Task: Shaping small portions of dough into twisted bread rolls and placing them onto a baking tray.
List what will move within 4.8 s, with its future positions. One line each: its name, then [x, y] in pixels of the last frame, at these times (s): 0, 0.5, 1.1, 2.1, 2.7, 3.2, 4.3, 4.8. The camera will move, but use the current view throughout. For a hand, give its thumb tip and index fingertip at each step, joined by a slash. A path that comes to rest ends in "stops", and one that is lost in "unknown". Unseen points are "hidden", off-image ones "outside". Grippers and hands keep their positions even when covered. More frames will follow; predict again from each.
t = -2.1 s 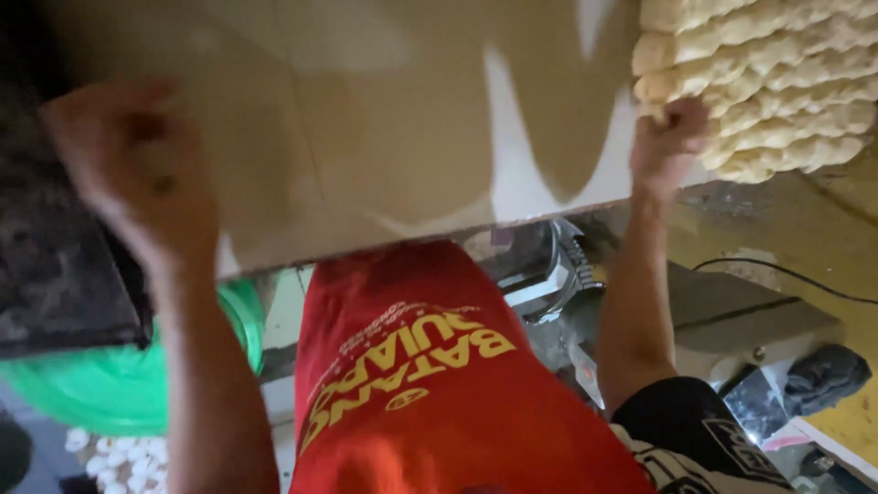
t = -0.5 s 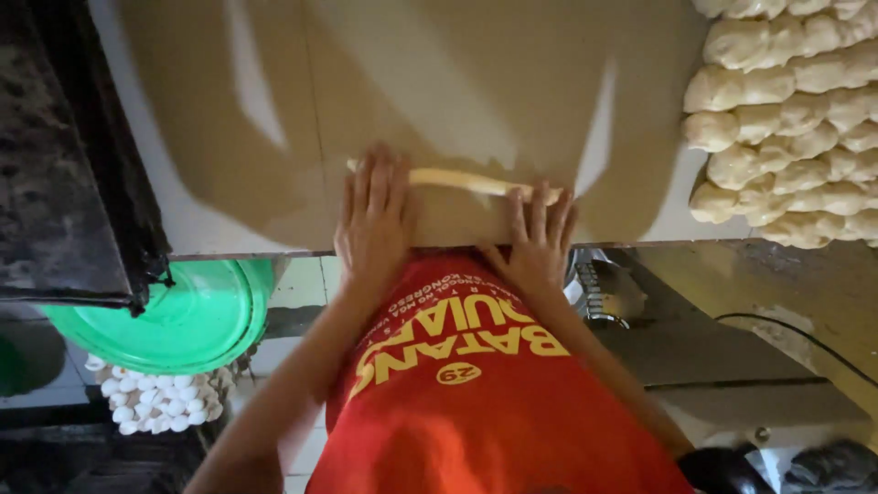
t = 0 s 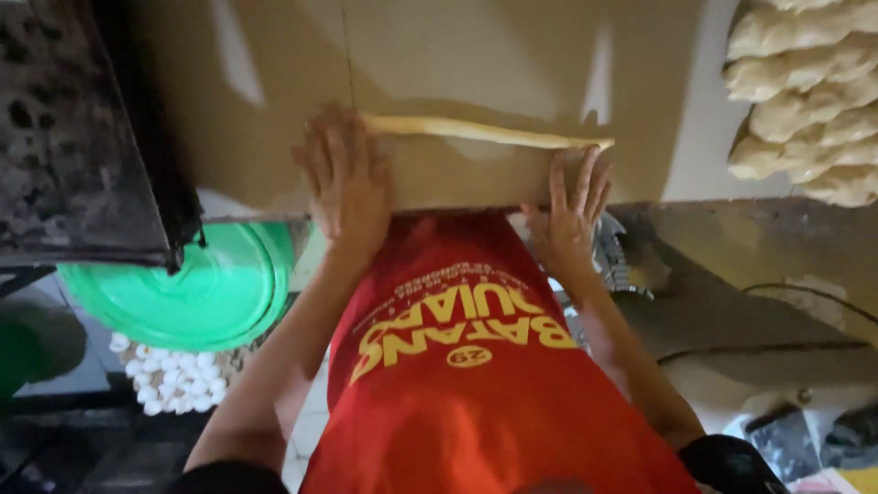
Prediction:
pale dough piece: [473, 132] [489, 43] [433, 114] [458, 25] [446, 79] [467, 48] [459, 144] [458, 120]
left hand: [387, 159]/[374, 117] [401, 50]/[394, 32] [321, 118]/[290, 74] [300, 6]/outside [405, 86]/[390, 35] [329, 48]/outside [313, 126]/[266, 90] [421, 159]/[378, 91]
right hand: [522, 200]/[558, 148] [574, 36]/[616, 13] [532, 146]/[575, 102] [599, 6]/outside [486, 104]/[471, 46] unknown

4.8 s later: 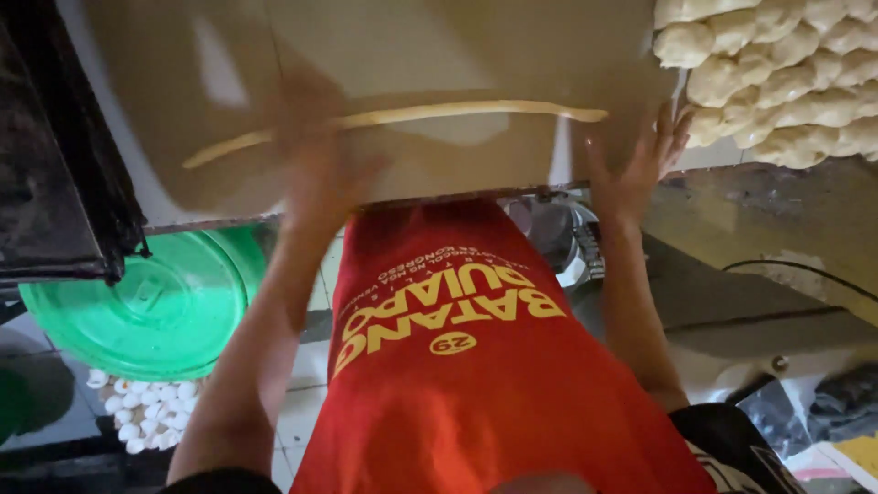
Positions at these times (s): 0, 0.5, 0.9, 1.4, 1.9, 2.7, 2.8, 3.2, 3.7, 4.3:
pale dough piece: [398, 114] [503, 167] [382, 132] [358, 132] [379, 70] outside outside outside outside outside
left hand: [368, 157]/[313, 89] [418, 206]/[416, 175] [328, 155]/[313, 151] [319, 119]/[305, 111] outside [427, 22]/[443, 4] unknown
right hand: [585, 135]/[659, 96] [688, 109]/[705, 122] [501, 116]/[511, 108] [354, 167]/[371, 108] [398, 107]/[411, 47] outside [505, 5]/outside outside [512, 14]/outside outside

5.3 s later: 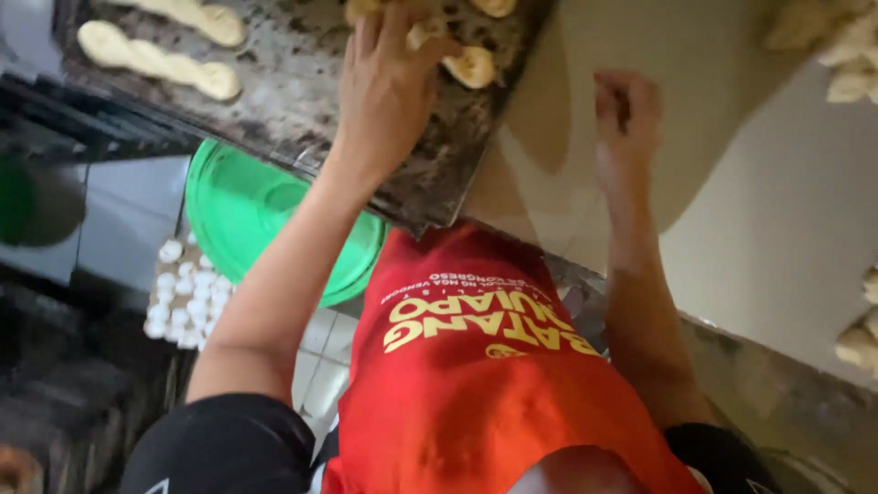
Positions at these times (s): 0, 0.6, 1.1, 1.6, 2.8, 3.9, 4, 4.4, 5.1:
pale dough piece: [423, 36] [481, 76] stops
pale dough piece: hidden outside [705, 290] [769, 187] [706, 274] [702, 255] [696, 258] [717, 234] [673, 245]
left hand: [417, 81]/[455, 47] [566, 165]/[601, 142] [583, 286]/[612, 277] [767, 283]/[793, 230] [701, 245]/[711, 204] [638, 234]/[632, 203] [675, 290]/[700, 266] [675, 181]/[675, 140] [585, 225]/[578, 193]
right hand: [603, 98]/[598, 85] outside [720, 307]/[748, 288] [704, 265]/[739, 227] [707, 265]/[756, 232] [710, 327]/[756, 300] [683, 319]/[730, 284] [789, 249]/[826, 234] [731, 327]/[778, 297]

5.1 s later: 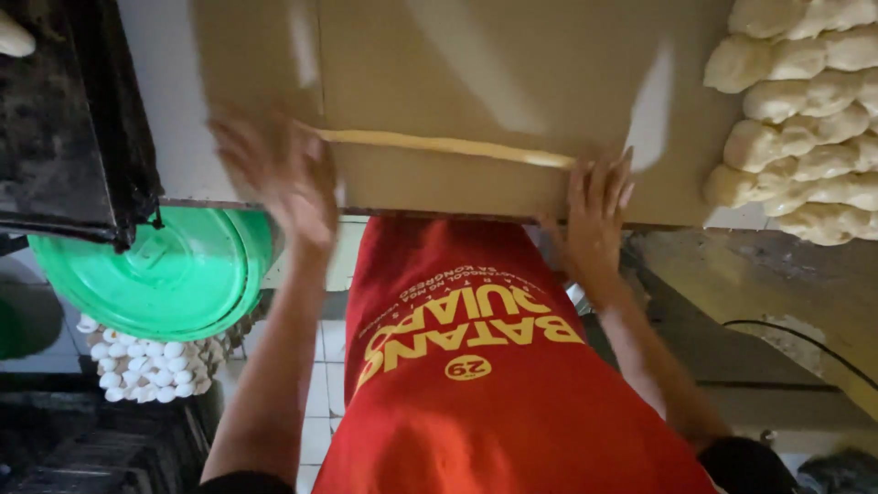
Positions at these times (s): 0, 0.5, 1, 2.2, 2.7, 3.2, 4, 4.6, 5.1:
pale dough piece: [439, 144] [461, 102] [454, 61] [454, 64] [436, 137] [452, 100] [456, 154] [575, 201] [413, 136]
left hand: [320, 160]/[301, 127] [377, 98]/[345, 49] [293, 4]/outside [308, 12]/outside [445, 151]/[443, 89] [307, 35]/outside [314, 152]/[305, 139] [495, 247]/[497, 218] [351, 144]/[339, 141]
right hand: [535, 212]/[570, 159] [536, 99]/[593, 67] [622, 16]/outside unknown

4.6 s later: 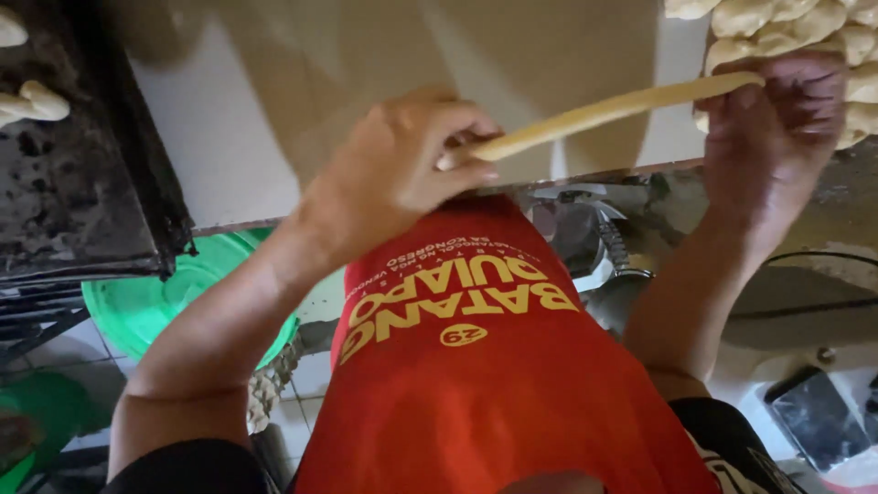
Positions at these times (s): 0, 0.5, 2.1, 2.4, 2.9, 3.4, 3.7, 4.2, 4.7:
pale dough piece: [562, 125] [405, 120] outside outside outside outside outside outside outside
left hand: [490, 172]/[487, 146] [348, 130]/[337, 130] unknown
right hand: [732, 85]/[760, 80] [511, 93]/[518, 84] outside [518, 41]/outside outside outside outside outside outside

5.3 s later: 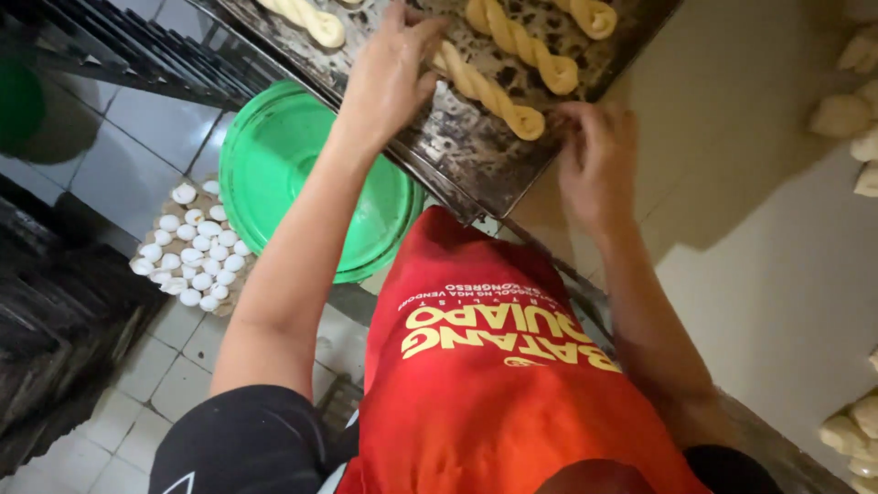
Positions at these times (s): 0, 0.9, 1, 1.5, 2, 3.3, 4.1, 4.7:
pale dough piece: hidden outside outside [788, 383] hidden [749, 299] [754, 259] [813, 261]
left hand: [422, 68]/[448, 19] [627, 243]/[654, 242] [645, 262]/[672, 260] [556, 346]/[574, 344] [698, 371]/[736, 307] [707, 249]/[732, 229] [707, 213]/[719, 197] [709, 179]/[702, 161]
right hand: [564, 134]/[555, 115] [870, 341]/outside [876, 343]/outside [780, 367]/[797, 355] unknown

